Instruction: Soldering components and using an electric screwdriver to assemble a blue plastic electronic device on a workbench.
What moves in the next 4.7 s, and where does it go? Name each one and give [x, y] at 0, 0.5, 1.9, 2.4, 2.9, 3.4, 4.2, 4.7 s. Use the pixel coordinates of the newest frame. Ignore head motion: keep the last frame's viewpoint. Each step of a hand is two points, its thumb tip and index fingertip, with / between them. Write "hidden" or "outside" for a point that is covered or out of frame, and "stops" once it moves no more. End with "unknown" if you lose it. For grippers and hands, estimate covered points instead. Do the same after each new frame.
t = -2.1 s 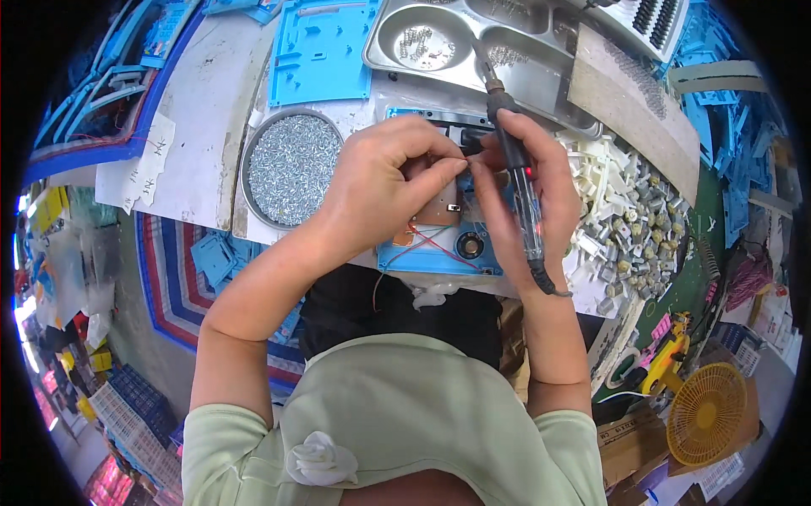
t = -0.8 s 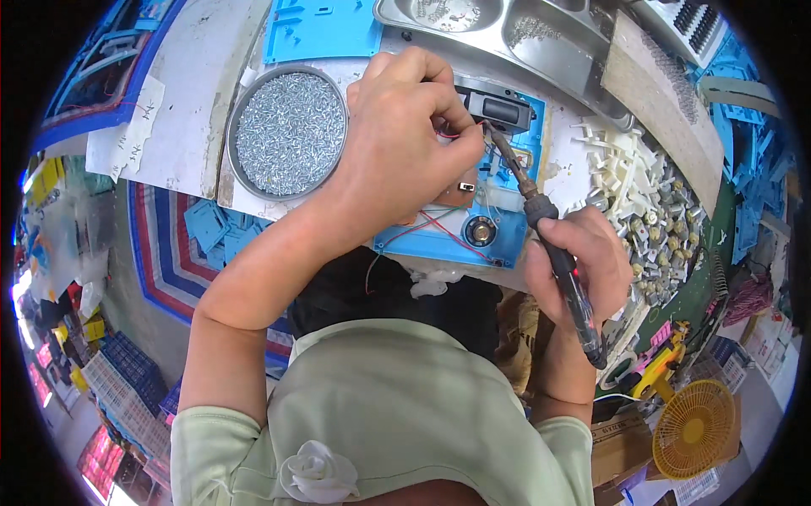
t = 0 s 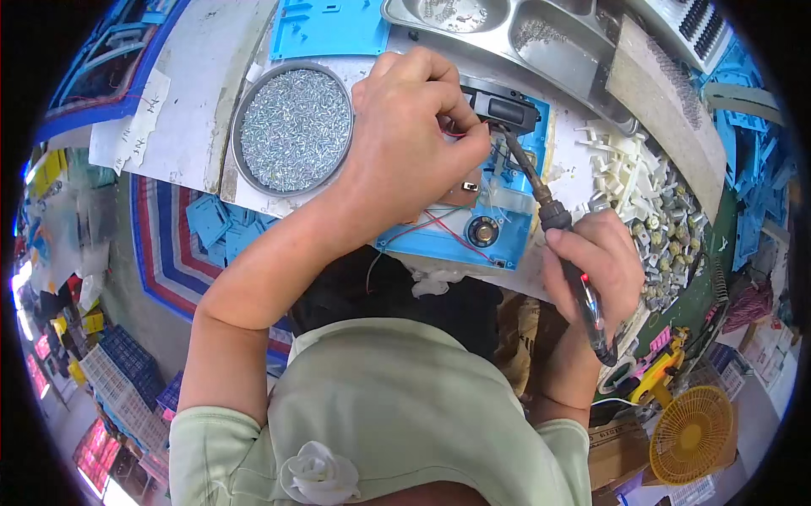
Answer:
right hand: [542, 242]/[553, 231] [541, 235]/[552, 226] [540, 243]/[562, 216] [541, 245]/[563, 223] [536, 245]/[562, 222] [537, 243]/[562, 223] [538, 237]/[552, 225] [547, 244]/[568, 231]

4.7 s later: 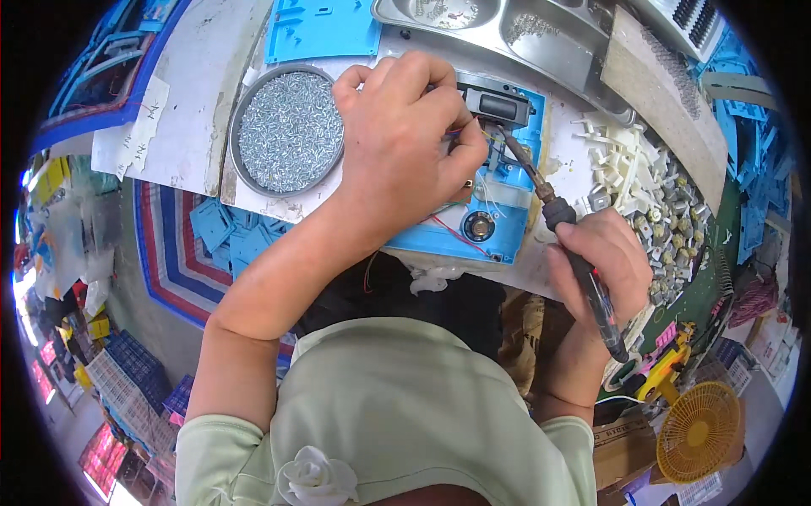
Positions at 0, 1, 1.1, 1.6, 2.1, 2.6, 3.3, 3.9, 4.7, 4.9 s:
black soldering iron: [573, 244] [623, 254] [623, 260] [573, 184] [608, 301] [584, 283] [603, 294] [589, 286] [613, 301] [631, 311]
thin yellow speaker wires: [485, 192] hidden hidden [503, 174] [482, 207] [481, 208] [479, 208] [484, 214] [471, 184] [469, 190]
left hand: [462, 128]/[456, 125] [464, 201]/[483, 193] [475, 203]/[490, 194] [483, 181]/[482, 173] [463, 203]/[475, 196] [465, 205]/[479, 198] [461, 205]/[472, 197] [463, 207]/[469, 201] [454, 210]/[468, 202] [440, 207]/[459, 199]
right hand: [546, 239]/[565, 224] [587, 250]/[616, 235] [588, 252]/[617, 236] [510, 186]/[551, 135] [582, 302]/[590, 281] [558, 287]/[564, 268] [580, 299]/[587, 273] [561, 291]/[568, 268] [593, 306]/[602, 276] [614, 322]/[627, 293]

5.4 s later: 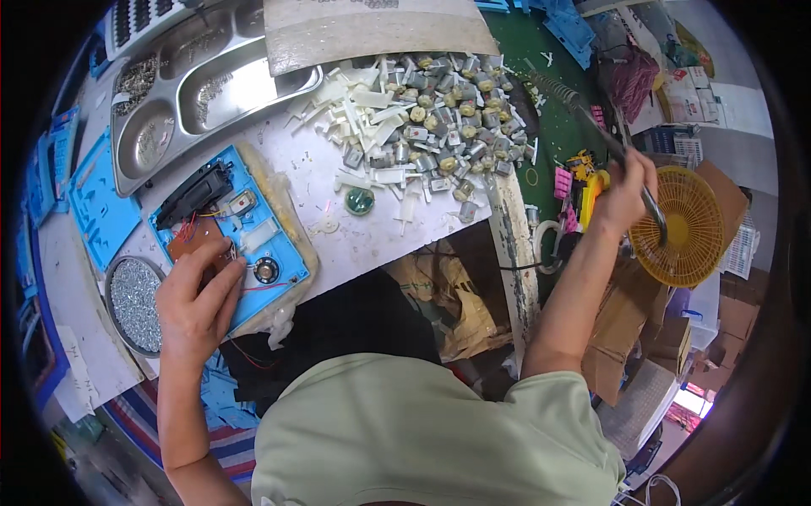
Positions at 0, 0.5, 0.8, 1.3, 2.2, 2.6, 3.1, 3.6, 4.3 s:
black soldering iron: [623, 161] [550, 102] stops
blue plastic back cover: hidden hidden hidden hidden hidden [553, 6] [197, 258] [177, 264] [273, 143]
left hand: [234, 278]/[239, 259] [232, 285]/[228, 267] [232, 253]/[229, 232] [244, 242]/[239, 217] [230, 219]/[218, 211] [226, 201]/[215, 194] [236, 261]/[198, 204] [212, 270]/[153, 210] [267, 297]/[249, 263]
right hand: [629, 152]/[626, 146] [341, 178]/[339, 158] [257, 197]/[278, 186] [265, 201]/[272, 195] outside [564, 1]/outside [340, 135]/[309, 83] [312, 239]/[304, 170] [382, 178]/[366, 128]

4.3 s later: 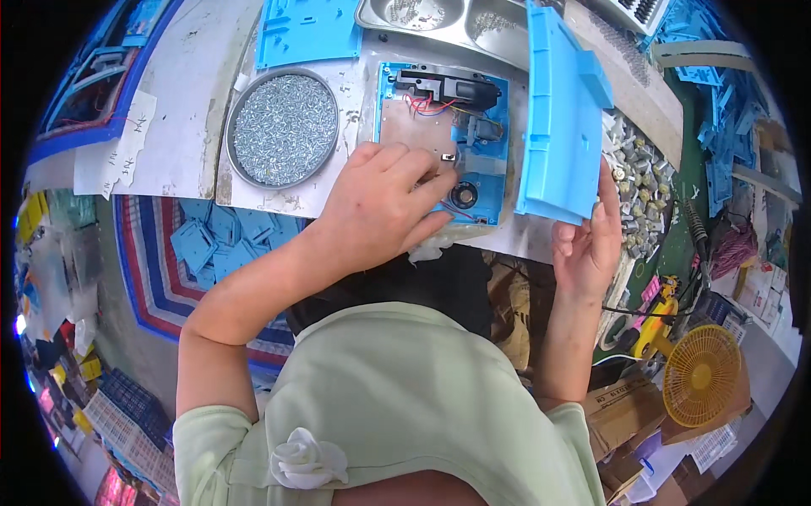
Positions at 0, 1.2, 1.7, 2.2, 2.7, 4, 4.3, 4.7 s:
blue plastic back cover: [561, 116] [442, 142] [437, 154] stops
left hand: [439, 215]/[455, 177] [387, 181]/[378, 115] [280, 135]/[275, 122] [285, 134]/[273, 137] [319, 122]/[305, 129] [318, 176]/[299, 179] [384, 187]/[373, 183] [485, 145]/[481, 137]
right hand: [603, 204]/[596, 157] [492, 206]/[498, 147] [495, 199]/[494, 154] [317, 110]/[318, 106] [515, 76]/[514, 68] [292, 107]/[295, 100] [299, 65]/[307, 58] [533, 158]/[539, 150]

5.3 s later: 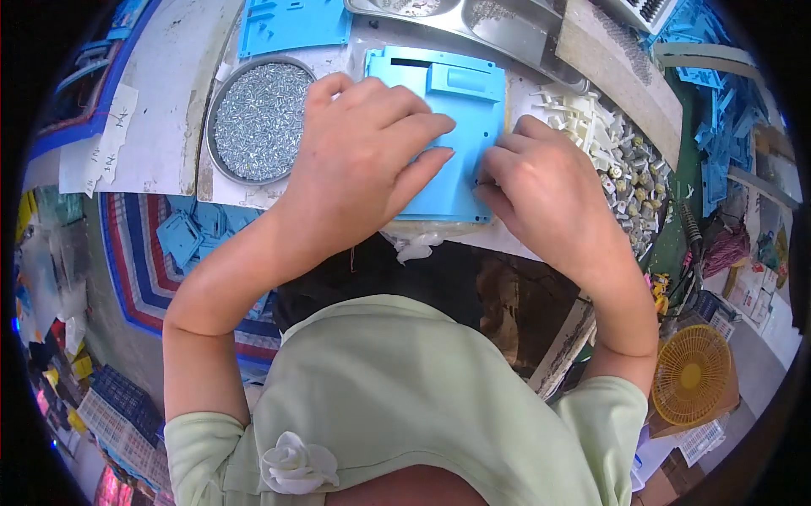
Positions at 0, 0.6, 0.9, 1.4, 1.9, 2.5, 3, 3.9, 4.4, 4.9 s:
grey electric screwdriver: hidden hidden hidden outside [703, 248] [686, 236] [660, 297] [679, 193] [687, 91] [647, 36]
left hand: [433, 153]/[442, 129] [455, 286]/[462, 280] [445, 241]/[439, 246] [406, 183]/[412, 172] [424, 183]/[428, 172] [424, 186]/[424, 178] [411, 148]/[396, 154] [420, 175]/[419, 171] [416, 175]/[413, 176] [417, 174]/[411, 175]
right hand: [495, 186]/[505, 182] [448, 293]/[457, 259] [430, 266]/[438, 218] unknown

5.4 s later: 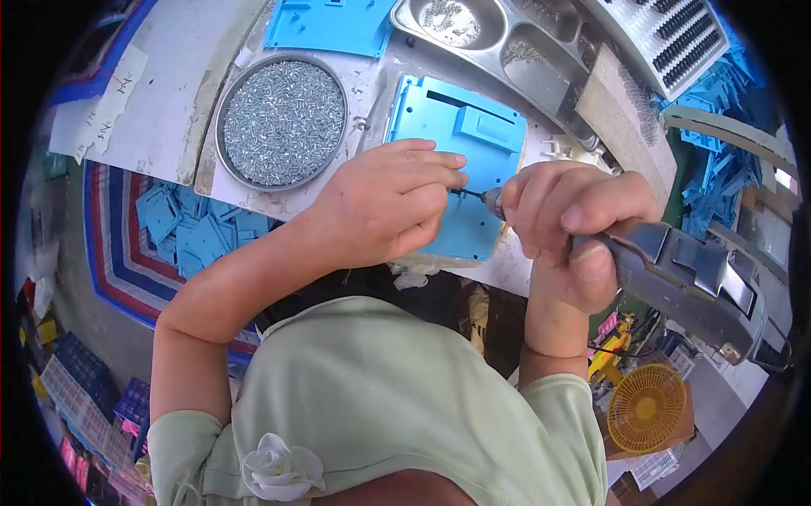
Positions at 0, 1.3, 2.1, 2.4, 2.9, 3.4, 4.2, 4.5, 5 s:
grey electric screwdriver: [646, 266] [636, 319] [593, 29] [589, 25] [623, 113] [571, 258] [509, 372] [512, 387] [489, 399]
left hand: [432, 205]/[432, 204] [420, 208]/[426, 200] [304, 123]/[294, 120] [309, 137]/[301, 132] [361, 157]/[360, 147] [335, 150]/[327, 133] [371, 212]/[370, 204] [358, 213]/[370, 194] [349, 182]/[367, 167]
right hand: [586, 282]/[578, 218] [631, 378]/[621, 284] outside outside/[486, 22] [521, 57]/[493, 36] [533, 251]/[479, 167] [449, 376]/[455, 271] [422, 425]/[448, 307] [368, 362]/[404, 314]

